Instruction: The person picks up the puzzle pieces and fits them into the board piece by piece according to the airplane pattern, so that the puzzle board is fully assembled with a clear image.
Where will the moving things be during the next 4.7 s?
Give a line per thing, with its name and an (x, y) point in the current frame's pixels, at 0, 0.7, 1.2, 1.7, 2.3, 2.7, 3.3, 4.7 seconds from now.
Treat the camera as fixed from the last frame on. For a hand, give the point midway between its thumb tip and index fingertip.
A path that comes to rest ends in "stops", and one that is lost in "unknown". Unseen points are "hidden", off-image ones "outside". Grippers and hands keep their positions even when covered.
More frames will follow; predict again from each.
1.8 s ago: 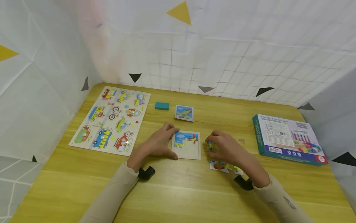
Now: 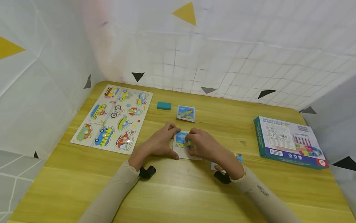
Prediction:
right hand: (190, 147) (188, 147) (188, 147) (189, 148) (189, 147) (188, 147) (192, 144) (218, 152)

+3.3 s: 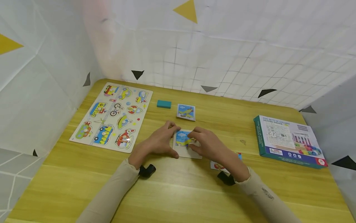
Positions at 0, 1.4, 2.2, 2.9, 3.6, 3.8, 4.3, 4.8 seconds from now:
blue puzzle piece with wing tip: (240, 155) (240, 155) (240, 155) (239, 156) (238, 155) (238, 155) (235, 152) (229, 151)
right hand: (192, 143) (218, 151) (234, 156) (237, 156) (237, 156) (237, 155) (234, 153) (227, 152)

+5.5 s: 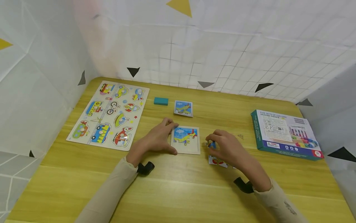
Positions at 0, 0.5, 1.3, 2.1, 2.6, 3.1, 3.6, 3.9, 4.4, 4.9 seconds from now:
blue puzzle piece with wing tip: (212, 145) (204, 144) (196, 142) stops
right hand: (210, 146) (204, 145) (198, 143) (195, 142) (195, 142) (194, 142) (195, 142) (200, 142) (211, 148) (213, 159)

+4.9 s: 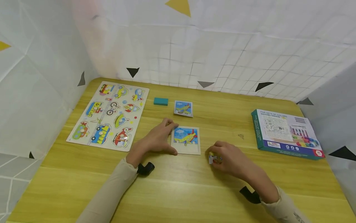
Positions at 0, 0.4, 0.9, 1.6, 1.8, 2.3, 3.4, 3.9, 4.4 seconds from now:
white corner puzzle piece with red patch: (212, 159) (212, 157) (212, 156) (213, 154) (213, 154) (209, 152) (190, 148) (181, 147) (178, 147)
right hand: (213, 159) (212, 158) (212, 158) (215, 155) (214, 156) (210, 154) (193, 150) (184, 149) (179, 148)

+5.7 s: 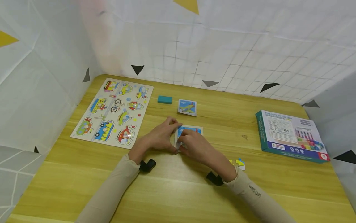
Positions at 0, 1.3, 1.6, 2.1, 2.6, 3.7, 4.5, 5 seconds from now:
right hand: (182, 147) (182, 147) (185, 146) (202, 149) (222, 159) (229, 164) (229, 162) (227, 161)

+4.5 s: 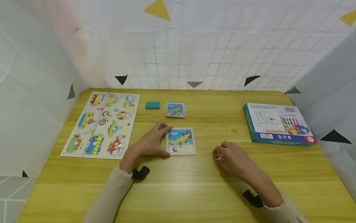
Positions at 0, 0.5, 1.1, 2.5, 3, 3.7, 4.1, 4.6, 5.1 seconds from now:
white, yellow and red edge puzzle piece: (219, 157) (218, 156) (207, 153) (186, 150) (181, 149) stops
right hand: (220, 158) (219, 158) (208, 155) (189, 151) (184, 151) (182, 152) (181, 153) (182, 152) (188, 153)

